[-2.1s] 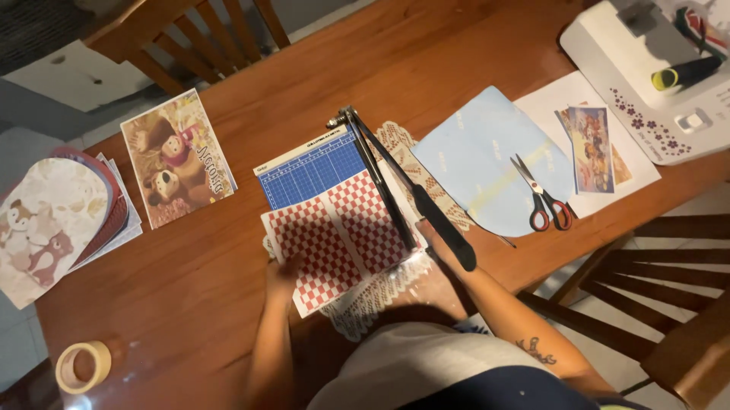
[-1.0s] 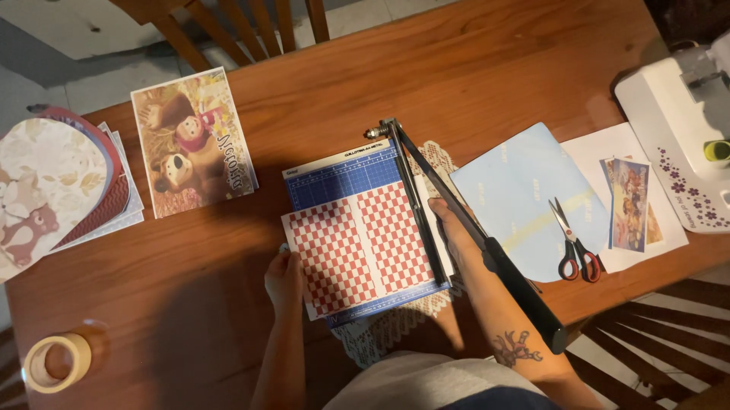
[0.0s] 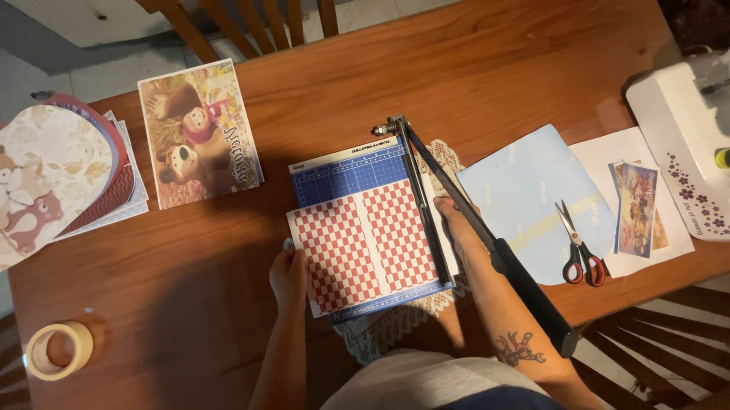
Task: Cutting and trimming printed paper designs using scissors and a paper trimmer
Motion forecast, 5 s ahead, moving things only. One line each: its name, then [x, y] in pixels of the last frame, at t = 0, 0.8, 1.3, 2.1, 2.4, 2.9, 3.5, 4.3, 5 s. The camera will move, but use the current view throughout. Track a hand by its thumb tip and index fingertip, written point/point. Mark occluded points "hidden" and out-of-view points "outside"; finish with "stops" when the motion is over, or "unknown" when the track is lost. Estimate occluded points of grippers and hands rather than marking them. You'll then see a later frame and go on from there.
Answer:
paper trimmer blade arm with black handle: [497, 246] [497, 246] [495, 245] [458, 264] [439, 250] [441, 248] [458, 251] [464, 254] [482, 271]
left hand: [305, 257]/[305, 258] [305, 257]/[306, 259] [359, 246]/[354, 228] [396, 237]/[396, 220] [399, 235]/[399, 222] [403, 236]/[401, 223] [405, 236]/[402, 223] [402, 238]/[399, 224] [394, 236]/[398, 221]
right hand: [430, 199]/[436, 206] [431, 198]/[437, 205] [494, 194]/[491, 192] [475, 332]/[487, 287] [459, 322]/[465, 295] [459, 325]/[465, 299] [491, 262]/[484, 265] [478, 316]/[484, 311] [471, 291]/[508, 254]

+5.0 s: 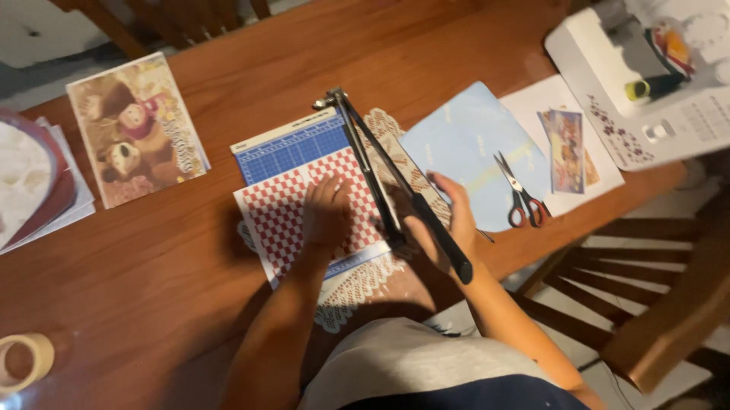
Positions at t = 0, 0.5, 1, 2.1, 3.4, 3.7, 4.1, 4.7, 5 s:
paper trimmer blade arm with black handle: [416, 200] [419, 176] stops
stack of red checkered paper: [310, 216] [312, 214] [320, 212] [360, 195] [355, 196] stops
left hand: [346, 195]/[348, 180] [351, 197]/[348, 181] [252, 230]/[253, 228] [323, 208]/[312, 185] [327, 203]/[316, 177] stops
right hand: [405, 218]/[433, 177] [388, 180]/[411, 165] [386, 181]/[389, 186] [430, 169]/[429, 167] stops

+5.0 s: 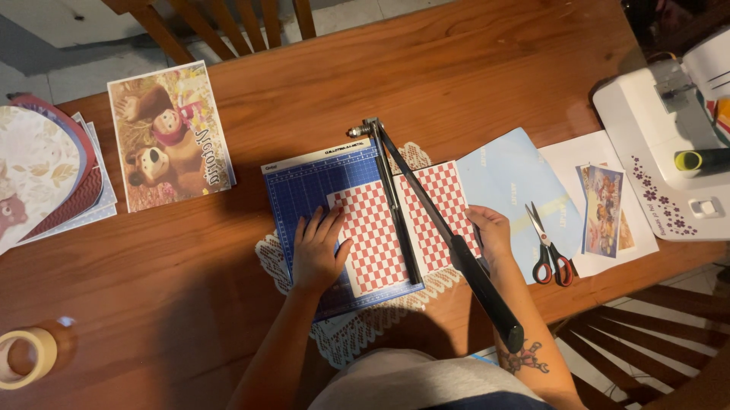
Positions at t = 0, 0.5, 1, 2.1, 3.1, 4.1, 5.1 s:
paper trimmer blade arm with black handle: [454, 240] [454, 240] [454, 240] [454, 240] [417, 250] [436, 263] [454, 240]
stack of red checkered paper: [379, 233] [380, 234] [378, 236] [371, 246] [374, 242] [381, 249] [381, 250]
left hand: [352, 240]/[344, 212] [352, 239]/[345, 213] [371, 249]/[360, 218] [380, 268]/[384, 212] [375, 248]/[383, 209] [384, 237]/[392, 214] [354, 217]/[346, 190]
right hand: [464, 210]/[465, 210] [463, 210]/[464, 210] [462, 211]/[463, 210] [498, 207]/[491, 201] [433, 319]/[442, 288] [446, 325]/[452, 310] [423, 268]/[420, 272]

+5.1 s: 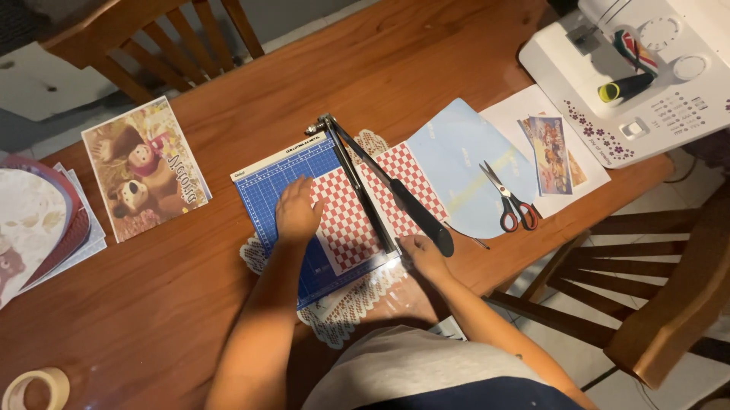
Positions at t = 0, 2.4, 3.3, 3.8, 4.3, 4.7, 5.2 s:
stack of red checkered paper: [346, 221] [101, 305] [96, 319] stops
red checkered paper piece: [408, 190] [398, 187] [312, 256] stops
left hand: [322, 204]/[310, 180] [99, 304]/[68, 303] [282, 282]/[284, 284] [279, 284]/[275, 282] [277, 290]/[258, 277] [277, 293]/[259, 278] [279, 289]/[268, 283]
right hand: [400, 241]/[400, 247] [428, 202]/[436, 200] [360, 236]/[357, 221] [361, 248]/[358, 235] [352, 249]/[349, 230] [348, 245]/[339, 212] [337, 241]/[344, 227]

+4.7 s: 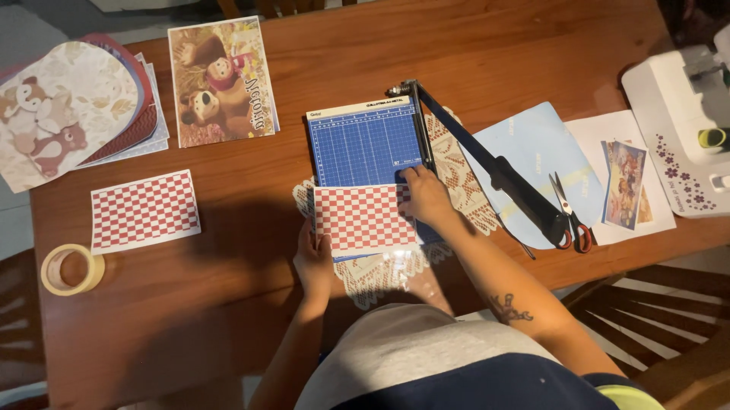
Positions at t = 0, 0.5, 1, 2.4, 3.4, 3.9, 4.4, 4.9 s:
red checkered paper piece: [365, 219] [364, 219] [358, 216] [268, 237] [271, 230] [265, 232] [278, 232] [322, 233]
red checkered paper piece: hidden hidden [437, 207] [378, 216] [378, 216] [377, 216] [367, 217] [373, 216]
left hand: [325, 239]/[310, 220] [325, 236]/[314, 228] [329, 236]/[318, 229] [226, 252]/[223, 254] [228, 243]/[227, 244] [224, 245]/[223, 247] [237, 244]/[235, 246] [275, 240]/[275, 239]
right hand: [401, 214]/[402, 179] [394, 206]/[404, 195] [478, 198]/[482, 197] [416, 208]/[416, 182] [416, 209]/[416, 183] [416, 208]/[414, 181] [401, 188]/[396, 185] [397, 191]/[392, 186]

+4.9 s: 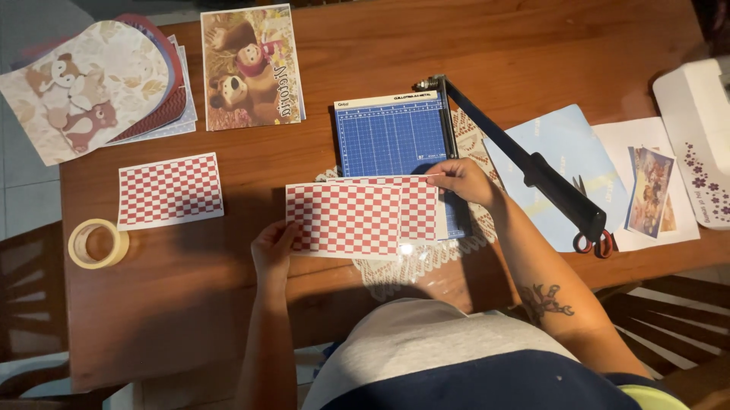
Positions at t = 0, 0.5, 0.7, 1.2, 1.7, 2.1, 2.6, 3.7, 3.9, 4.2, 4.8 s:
red checkered paper piece: [343, 220] [344, 220] [338, 221] [268, 240] [262, 247] [241, 256] [208, 276] [211, 277] [211, 277] [210, 278] [196, 275]
red checkered paper piece: [394, 207] [384, 212] [367, 215] [294, 238] [290, 244] stops
left hand: [297, 224]/[297, 223] [302, 228]/[301, 227] [294, 230]/[294, 229] [232, 258]/[229, 256] [227, 263]/[227, 262] [203, 277]/[201, 278] [173, 297]/[169, 301] [172, 298]/[168, 299] [173, 299]/[169, 300] [174, 299]/[171, 299] [155, 299]/[153, 298]
right hand: [423, 181]/[418, 176] [417, 186]/[411, 180] [403, 189]/[397, 183] [422, 202]/[429, 175] [427, 200]/[432, 176] stops

